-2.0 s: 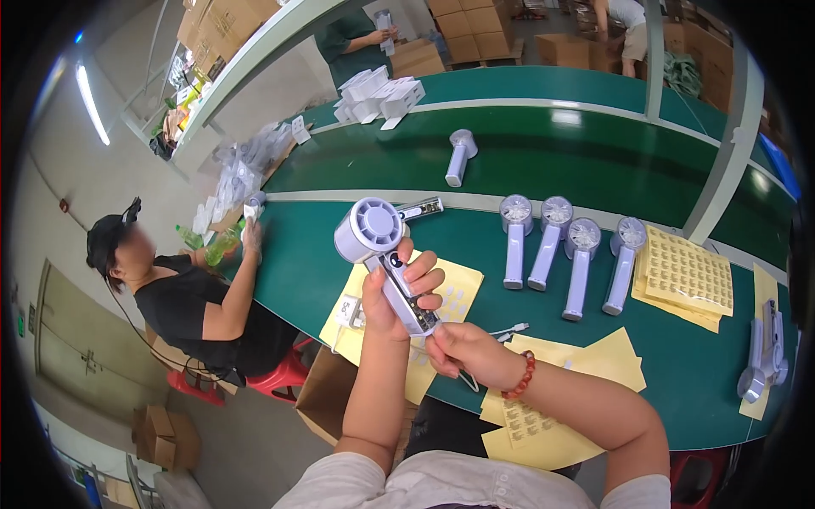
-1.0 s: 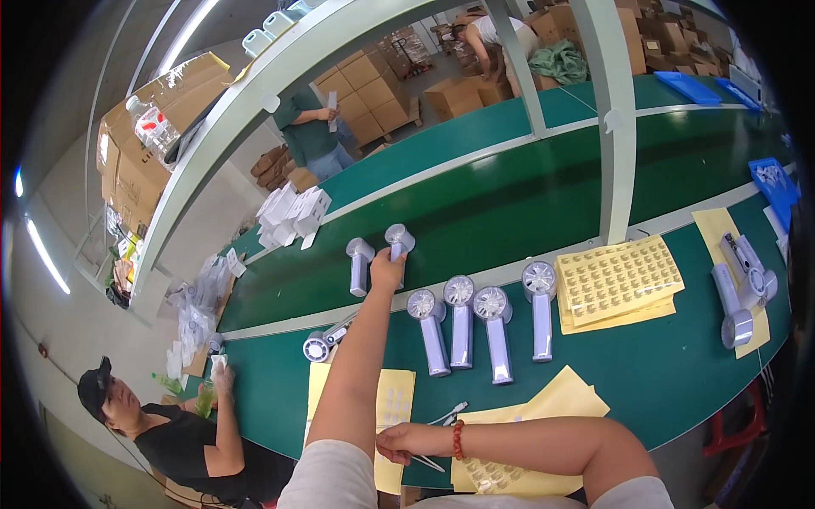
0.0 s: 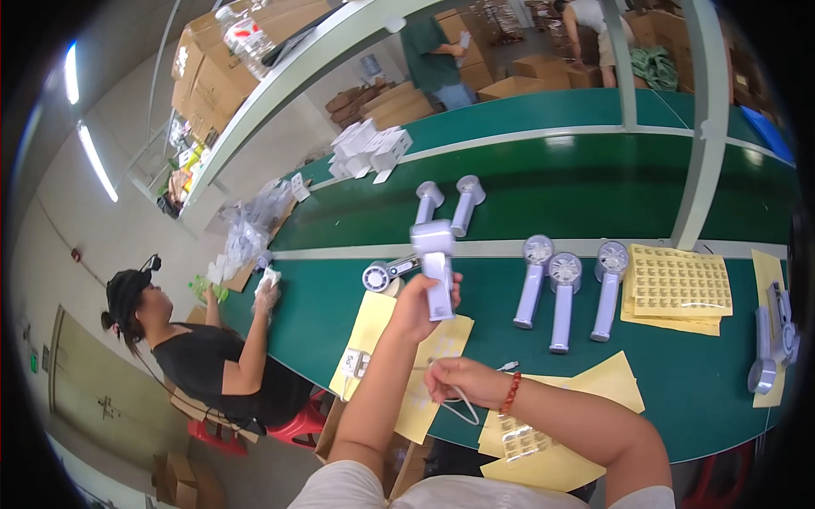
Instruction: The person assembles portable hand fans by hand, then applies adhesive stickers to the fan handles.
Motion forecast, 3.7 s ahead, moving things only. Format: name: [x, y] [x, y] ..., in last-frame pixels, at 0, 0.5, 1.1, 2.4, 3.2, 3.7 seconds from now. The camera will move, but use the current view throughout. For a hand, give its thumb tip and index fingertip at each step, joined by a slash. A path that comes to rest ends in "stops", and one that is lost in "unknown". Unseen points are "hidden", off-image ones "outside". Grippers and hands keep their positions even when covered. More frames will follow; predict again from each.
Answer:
lavender hand fan: [436, 267] [417, 295] [419, 296] [453, 167] [466, 200] [466, 200]
white charging cable: [466, 410] [474, 398] [478, 398] [474, 409] [472, 408] [481, 406]
left hand: [436, 280]/[452, 271] [412, 285]/[427, 279] [412, 292]/[424, 279] [460, 177]/[455, 173] [509, 220]/[498, 231] [532, 288]/[521, 288]
right hand: [434, 363]/[432, 389] [454, 328]/[449, 358] [456, 331]/[455, 360] [437, 355]/[439, 381] [432, 361]/[435, 384] [447, 353]/[449, 377]

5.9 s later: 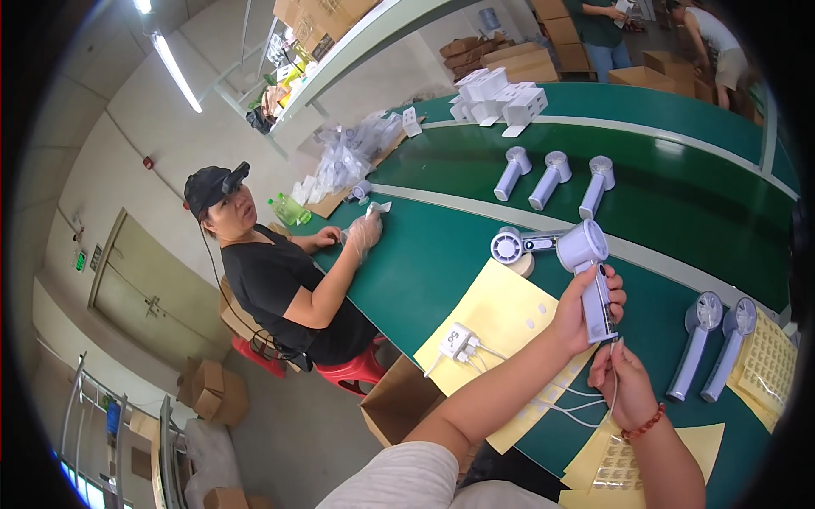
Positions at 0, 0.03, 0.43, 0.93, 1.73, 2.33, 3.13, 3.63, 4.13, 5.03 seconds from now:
lavender hand fan: [591, 277] [591, 278] [592, 278] [593, 279] [624, 280] [636, 266] [614, 180] [632, 185] stops
lavender hand fan: [695, 342] [695, 342] [695, 342] [695, 342] [695, 342] [695, 342] [695, 342] [695, 342] [648, 269] [618, 266]
white charging cable: [599, 420] [599, 421] [600, 421] [599, 423] [589, 428] [595, 411] [585, 426] [560, 418] [593, 427] [600, 414]
left hand: [592, 266]/[607, 272] [593, 267]/[608, 273] [593, 267]/[608, 273] [595, 267]/[608, 273] [588, 284]/[605, 278] [630, 252]/[628, 264] [612, 192]/[593, 180] [692, 366]/[663, 344] [637, 282]/[657, 272] [613, 264]/[628, 259]
right hand: [622, 338]/[602, 362] [623, 337]/[603, 362] [623, 338]/[603, 362] [622, 339]/[602, 363] [600, 349]/[577, 373] [627, 324]/[610, 352] [584, 350]/[569, 382] [561, 456]/[542, 481] [592, 372]/[563, 390] [630, 331]/[606, 356]

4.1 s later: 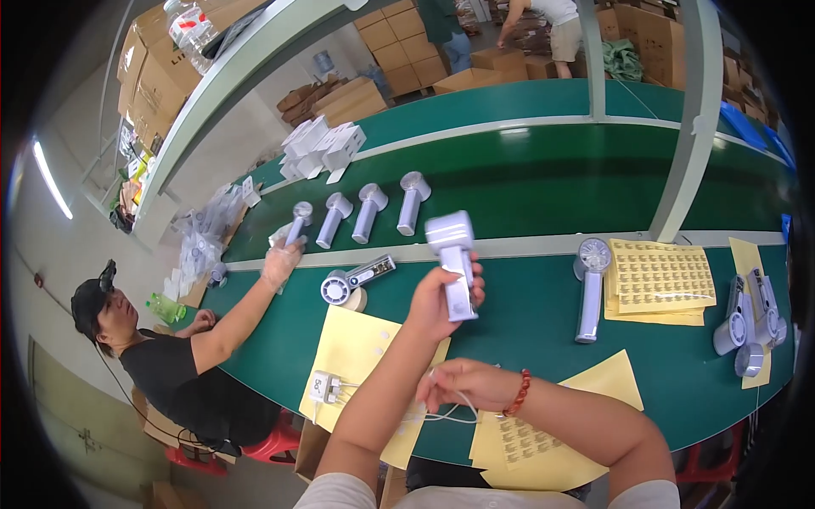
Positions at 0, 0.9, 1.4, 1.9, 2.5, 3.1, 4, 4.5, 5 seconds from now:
lavender hand fan: [455, 263] [422, 272] [427, 267] [465, 240] [422, 190] [384, 207] stops
lavender hand fan: [591, 288] [591, 288] [591, 288] [591, 288] [591, 288] [591, 288] [419, 260] [421, 269] [434, 258]
white charging cable: [466, 415] [469, 400] [471, 405] [477, 376] [466, 391] [463, 397] [476, 385] stops
left hand: [454, 277]/[477, 259] [423, 271]/[440, 260] [419, 281]/[443, 262] [469, 230]/[478, 230] [437, 200]/[416, 196] [588, 285]/[532, 297] [403, 247]/[427, 247] [408, 256]/[428, 255] [419, 251]/[440, 248]
right hand: [437, 371]/[419, 395] [466, 321]/[450, 351] [450, 331]/[437, 360] [478, 300]/[467, 326] [443, 322]/[433, 351] [432, 332]/[431, 356] [458, 312]/[442, 342] [460, 314]/[446, 345] [455, 315]/[446, 349]

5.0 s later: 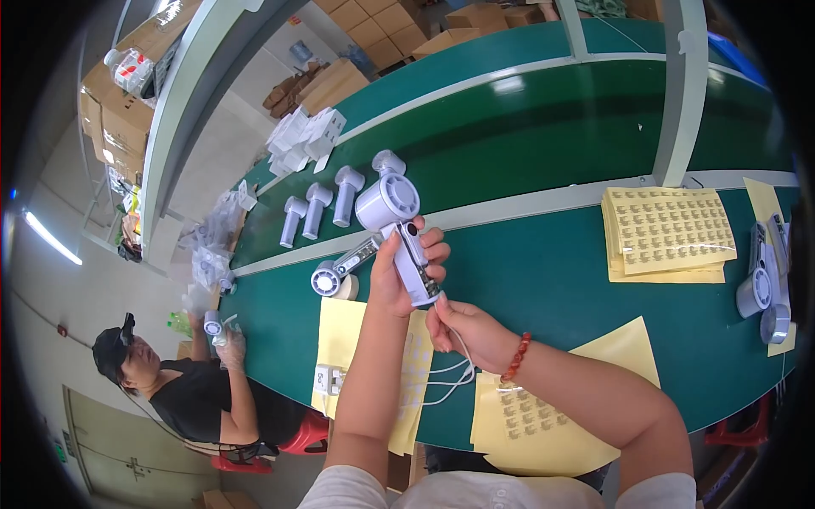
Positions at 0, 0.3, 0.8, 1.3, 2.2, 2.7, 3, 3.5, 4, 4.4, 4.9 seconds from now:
lavender hand fan: [402, 238] [398, 246] [423, 206] [421, 147] [401, 172] stops
white charging cable: [469, 373] [469, 378] [463, 359] [471, 341] [438, 367] stops
yellow sheet with lavender stickers: [357, 369] [357, 369] [357, 369] [357, 369] [357, 369] [370, 367] [374, 371] [363, 369] [367, 369] [376, 365] [383, 365]
white USB charger: [327, 379] [327, 379] [327, 379] [327, 379] [327, 379] [327, 379] [327, 379] [334, 397] [318, 380] [326, 384] [328, 380]
left hand: [390, 232]/[415, 225] [383, 253]/[415, 238] [419, 192]/[439, 193] [432, 133]/[430, 142] [319, 313]/[309, 301] [333, 340]/[325, 329] [333, 353]/[326, 337] [368, 409]/[331, 368] [336, 391]/[313, 358] [346, 395]/[319, 369] [357, 391]/[321, 363]
right hand: [441, 293]/[436, 331] [429, 309]/[432, 348] [459, 261]/[451, 299] [464, 255]/[458, 289] [448, 332]/[437, 296] [453, 342]/[440, 312] [455, 338]/[443, 313] [435, 345]/[424, 332] [406, 419]/[386, 396] [422, 447]/[381, 409] [433, 409]/[417, 398]

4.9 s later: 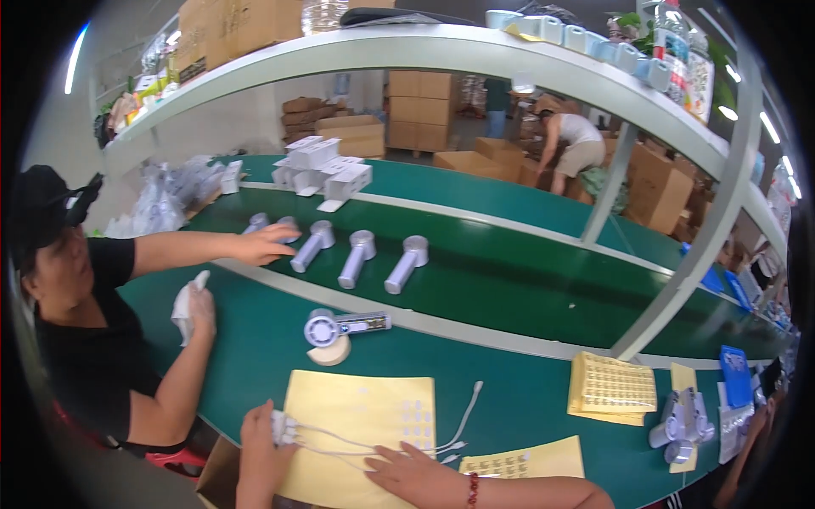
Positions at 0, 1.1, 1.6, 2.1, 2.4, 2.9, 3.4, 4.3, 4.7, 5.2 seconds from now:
yellow sheet partly filled with clear stickers: [499, 471] [499, 471] [499, 471] [499, 471] [499, 471] [521, 465] [524, 480] [520, 484] [528, 422] [519, 486]
blank yellow backing sheets: [551, 459] [551, 459] [551, 459] [551, 459] [551, 459] [551, 459] [551, 459] [551, 459] [511, 491] [520, 502]
left hand: [299, 449]/[269, 406] outside outside outside/[519, 498] outside/[521, 496] outside/[521, 472] outside/[516, 470] [497, 475]/[508, 428] [499, 445]/[503, 405] [492, 500]/[518, 460]
right hand: [398, 487]/[379, 474] [570, 469]/[557, 440] [550, 484]/[533, 456] [532, 491]/[510, 467] [544, 476]/[526, 453] [561, 489]/[560, 440] [551, 504]/[553, 456] [543, 508]/[565, 464] [546, 495]/[583, 447] [622, 453]/[627, 435]

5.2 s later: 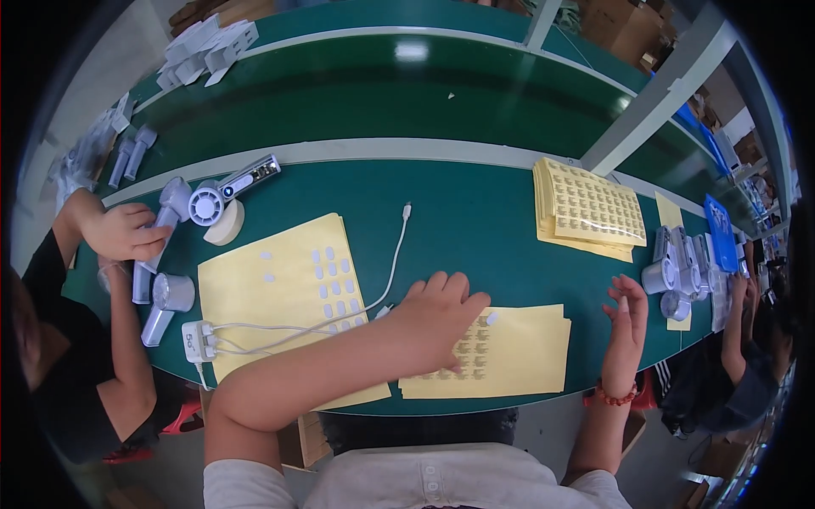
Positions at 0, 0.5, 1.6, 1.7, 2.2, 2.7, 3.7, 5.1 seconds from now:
yellow sheet partly filled with clear stickers: [490, 350] [496, 353] [535, 301] [545, 286] [529, 299] [519, 335] [462, 341] [462, 341]
blank yellow backing sheets: [497, 369] [492, 371] [521, 279] [531, 272] [529, 285] [518, 343] [470, 350] [470, 350]
pair of lavender hand fans: [667, 276] [667, 276] [667, 276] [667, 276] [667, 276] [667, 276] [658, 275] [494, 273]
left hand: [461, 369]/[484, 310] [455, 365]/[469, 311] [464, 284]/[470, 259] [470, 286]/[474, 252] [471, 310]/[465, 275] [362, 342]/[356, 299] [432, 323]/[443, 283] [445, 299]/[441, 239]
right hand: [617, 301]/[620, 278] [543, 341]/[549, 298] [597, 308]/[606, 292] [607, 302]/[613, 289] [578, 327]/[597, 294] [583, 329]/[586, 301] [641, 287]/[682, 262] [567, 326]/[551, 266]

